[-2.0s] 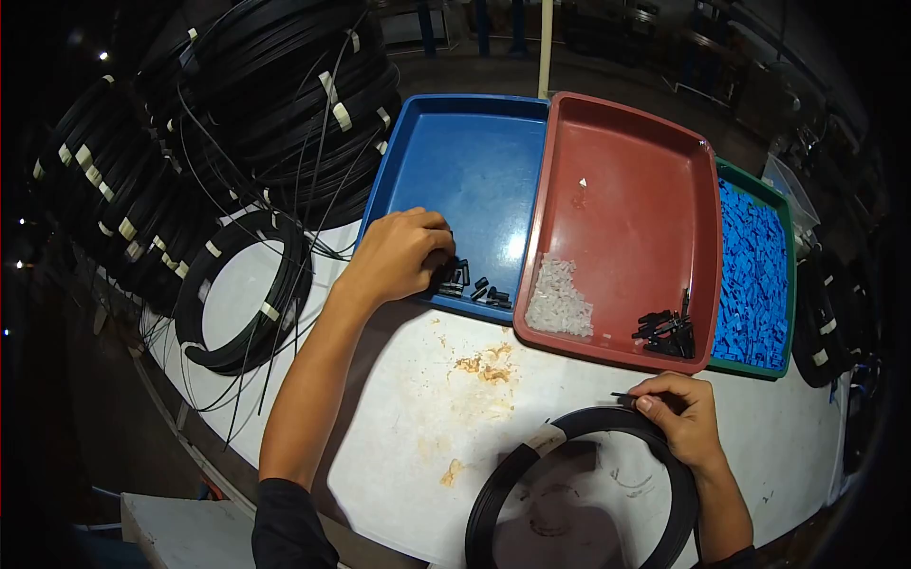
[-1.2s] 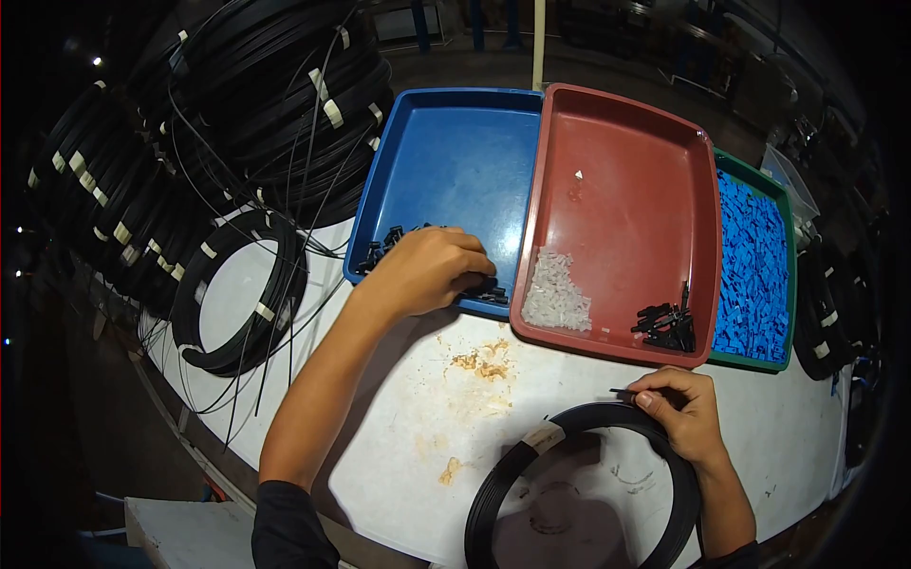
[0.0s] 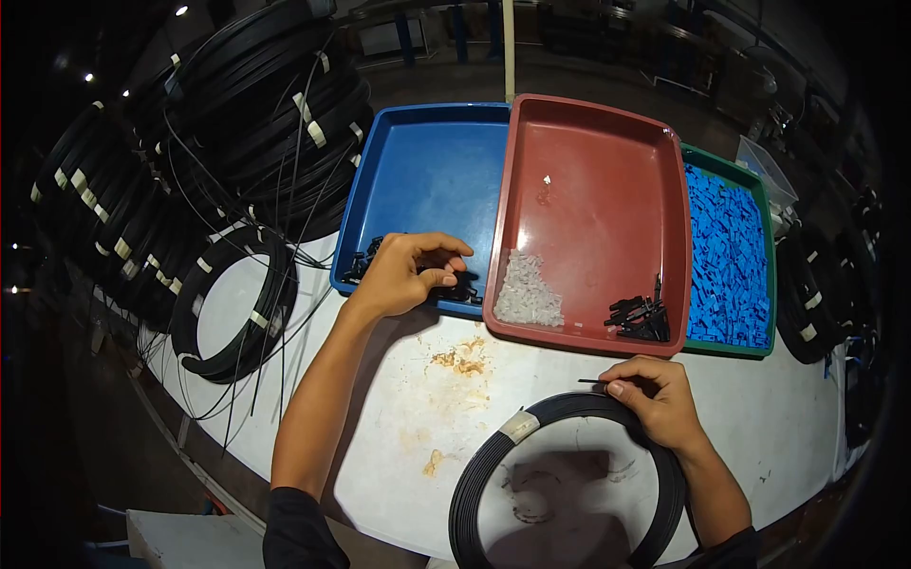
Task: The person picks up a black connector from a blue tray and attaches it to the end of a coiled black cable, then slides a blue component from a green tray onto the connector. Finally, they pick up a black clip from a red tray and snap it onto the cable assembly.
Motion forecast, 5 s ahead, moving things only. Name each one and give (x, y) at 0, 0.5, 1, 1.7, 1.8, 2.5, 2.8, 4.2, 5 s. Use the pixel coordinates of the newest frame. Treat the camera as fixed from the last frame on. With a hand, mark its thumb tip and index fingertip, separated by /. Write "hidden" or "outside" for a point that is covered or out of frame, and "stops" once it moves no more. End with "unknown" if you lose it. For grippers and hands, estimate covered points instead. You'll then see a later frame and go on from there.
coiled black cable: (468, 492) (468, 492) (469, 492) (489, 500) (492, 497) (500, 493) (503, 493) (509, 498) (509, 499)
short black connector cap: hidden hidden hidden (595, 379) (604, 369) (614, 371) (621, 381) (630, 402) (626, 407)
left hand: (448, 278)/(465, 252) (445, 292)/(465, 279) (444, 274)/(461, 249) (591, 376)/(598, 363) (599, 366)/(608, 350) (609, 380)/(615, 363) (614, 388)/(622, 372) (615, 407)/(618, 404) (614, 414)/(612, 412)
right hand: (611, 385)/(603, 378) (610, 387)/(603, 379) (610, 389)/(604, 382) (628, 386)/(627, 379) (637, 379)/(635, 371) (657, 388)/(658, 384) (657, 390)/(657, 385) (638, 411)/(639, 396) (635, 418)/(636, 409)

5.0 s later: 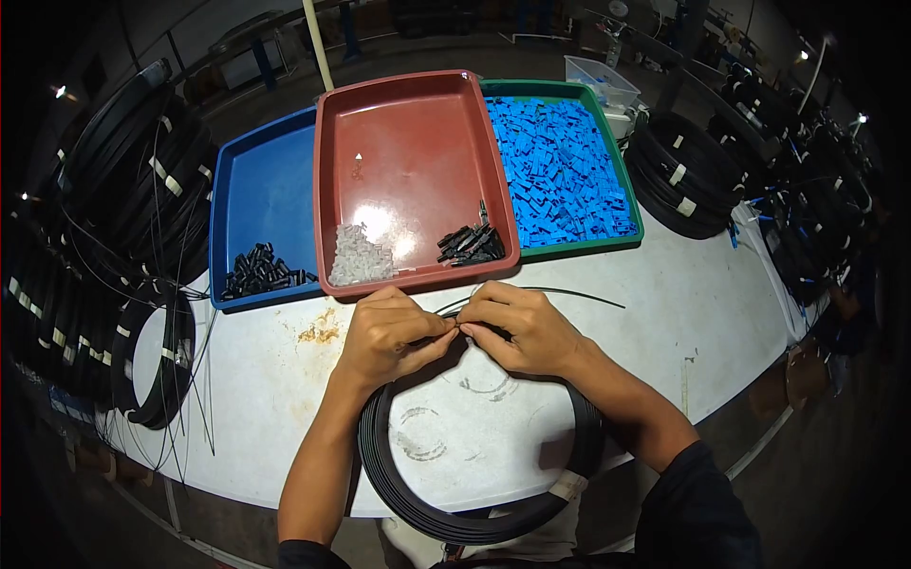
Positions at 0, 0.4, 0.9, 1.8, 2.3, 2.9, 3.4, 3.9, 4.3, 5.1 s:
long black connector body: hidden hidden hidden hidden hidden (450, 243) (445, 313) (448, 306) (436, 303) (440, 314)
left hand: (451, 333)/(445, 331) (449, 333)/(446, 326) (457, 242)/(460, 226) (464, 233)/(467, 223) (458, 249)/(461, 232) (448, 237)/(446, 218) (446, 305)/(435, 275) (454, 316)/(451, 287) (442, 313)/(422, 273) (445, 320)/(448, 305)
right hand: (470, 330)/(466, 321) (469, 330)/(464, 322) (473, 329)/(471, 320) (472, 330)/(472, 321) (471, 334)/(470, 324) (473, 327)/(470, 319) (473, 325)/(465, 317) (474, 331)/(466, 323) (482, 325)/(467, 316) (480, 312)/(477, 302)

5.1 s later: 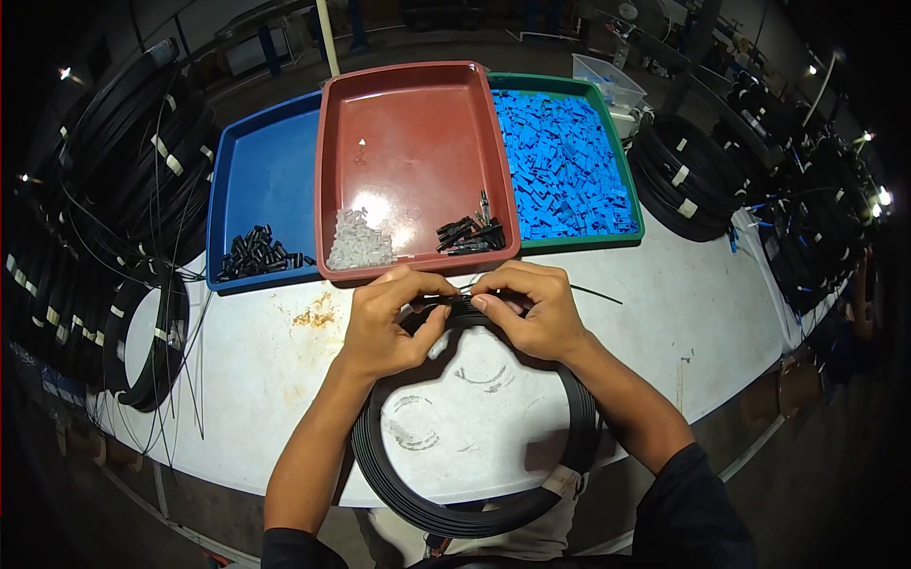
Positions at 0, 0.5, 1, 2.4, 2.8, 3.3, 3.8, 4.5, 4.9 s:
long black connector body: (438, 300) (459, 304) (462, 304) (446, 309) (448, 315) (449, 308) (465, 307) stops
left hand: (443, 307)/(448, 292) (441, 312)/(450, 304) (445, 316)/(454, 307) (450, 312)/(447, 299) (455, 318)/(455, 302) (460, 318)/(457, 299) (456, 318)/(454, 305) stops
right hand: (479, 300)/(477, 290) (477, 307)/(473, 298) (479, 308)/(471, 298) (482, 309)/(482, 298) (476, 318)/(477, 305) (480, 311)/(482, 298) stops

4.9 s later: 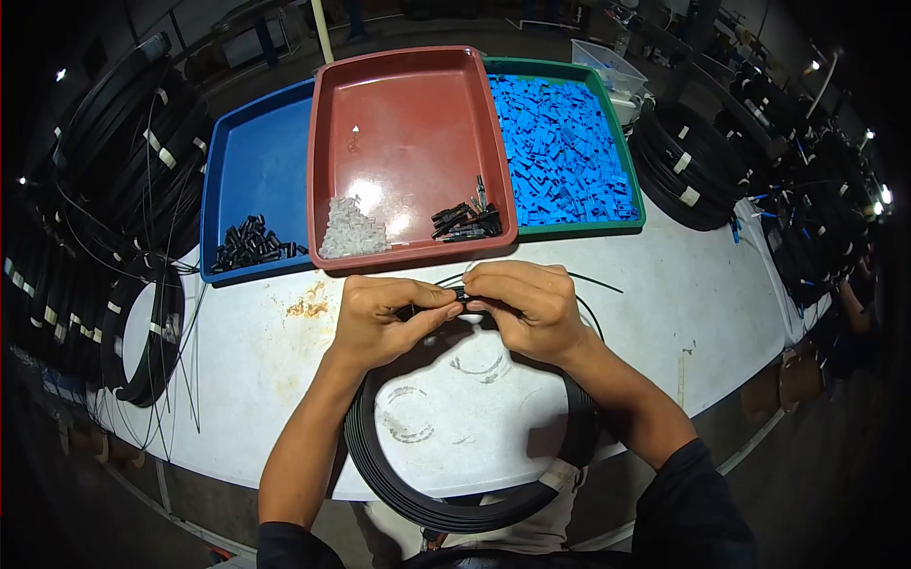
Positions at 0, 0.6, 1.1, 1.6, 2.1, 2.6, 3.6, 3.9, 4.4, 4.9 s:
long black connector body: (460, 294) (463, 296) (464, 297) (464, 293) (464, 294) (463, 293) (462, 291) (447, 288) (441, 291) (436, 291)
left hand: (453, 310)/(450, 297) (452, 312)/(451, 299) (452, 314)/(453, 302) (449, 310)/(449, 297) (450, 311)/(450, 298) (448, 311)/(451, 297) (449, 304)/(448, 288) (438, 297)/(427, 242) (441, 295)/(395, 246) (441, 295)/(408, 256)
right hand: (474, 299)/(477, 286) (477, 300)/(475, 283) (475, 301)/(474, 287) (470, 301)/(474, 287) (471, 297)/(477, 285) (470, 299)/(477, 286) (493, 297)/(477, 289) (495, 294)/(471, 282) (500, 299)/(454, 285) (493, 301)/(453, 286)

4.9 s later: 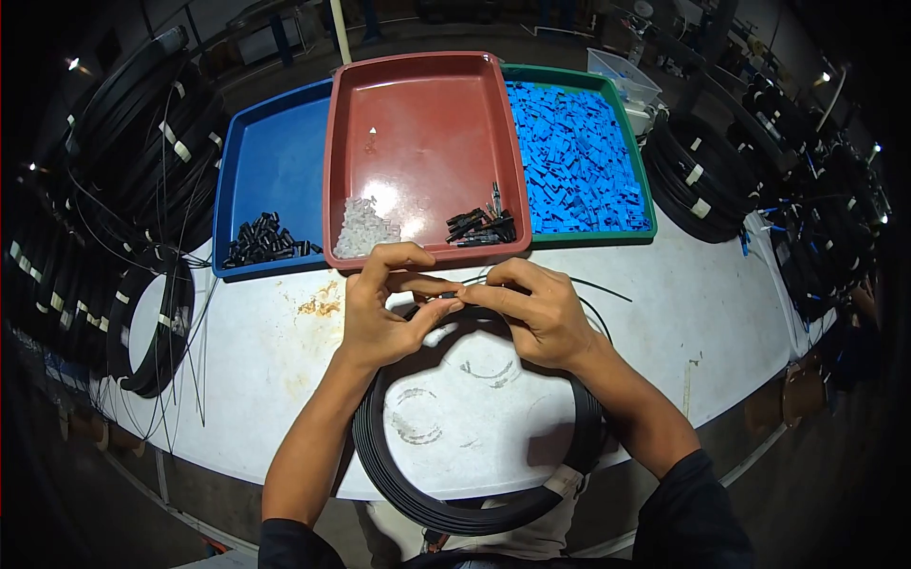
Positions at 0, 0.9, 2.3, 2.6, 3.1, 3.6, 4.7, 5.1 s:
coiled black cable: (369, 422) (366, 416) (362, 395) (362, 400) (364, 410) (368, 412) stops
long black connector body: (451, 294) (461, 296) (463, 298) (464, 296) (476, 274) (472, 277) stops
small clear plastic clip: hidden hidden hidden hidden (439, 256) (454, 282) stops
left hand: (456, 299)/(424, 258) (370, 223)/(384, 210) (386, 228)/(396, 221) (378, 214)/(389, 201) (438, 264)/(429, 216) (448, 288)/(436, 245) (449, 289)/(438, 253) (449, 290)/(436, 263)
right hand: (507, 306)/(468, 290) (507, 298)/(477, 289) (500, 306)/(472, 292) (501, 306)/(473, 290) (503, 278)/(492, 269) (499, 284)/(489, 272) stops

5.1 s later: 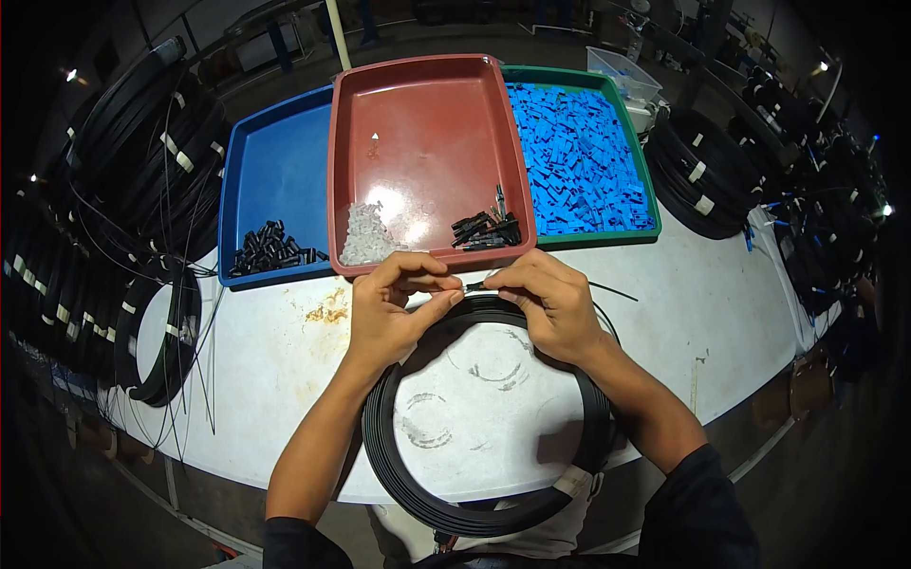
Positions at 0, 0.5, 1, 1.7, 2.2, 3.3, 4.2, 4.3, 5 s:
coiled black cable: (379, 422) (379, 422) (378, 425) (379, 422) (380, 423) (379, 422) (395, 409) (398, 408) (418, 385)
long black connector body: (475, 286) (477, 291) (476, 302) (475, 319) (474, 318) (473, 317) (466, 308) (466, 305) (468, 327)
left hand: (455, 295)/(442, 269) (457, 302)/(444, 275) (465, 325)/(461, 287) (450, 319)/(463, 313) (452, 320)/(463, 312) (449, 319)/(463, 310) (454, 322)/(449, 283) (431, 309)/(439, 274) (575, 206)/(586, 195)
right hand: (512, 290)/(493, 282) (502, 294)/(496, 284) (500, 301)/(496, 286) (497, 316)/(494, 308) (497, 317)/(494, 308) (491, 313)/(493, 307) (490, 314)/(482, 302) (486, 317)/(480, 306) (484, 328)/(486, 321)

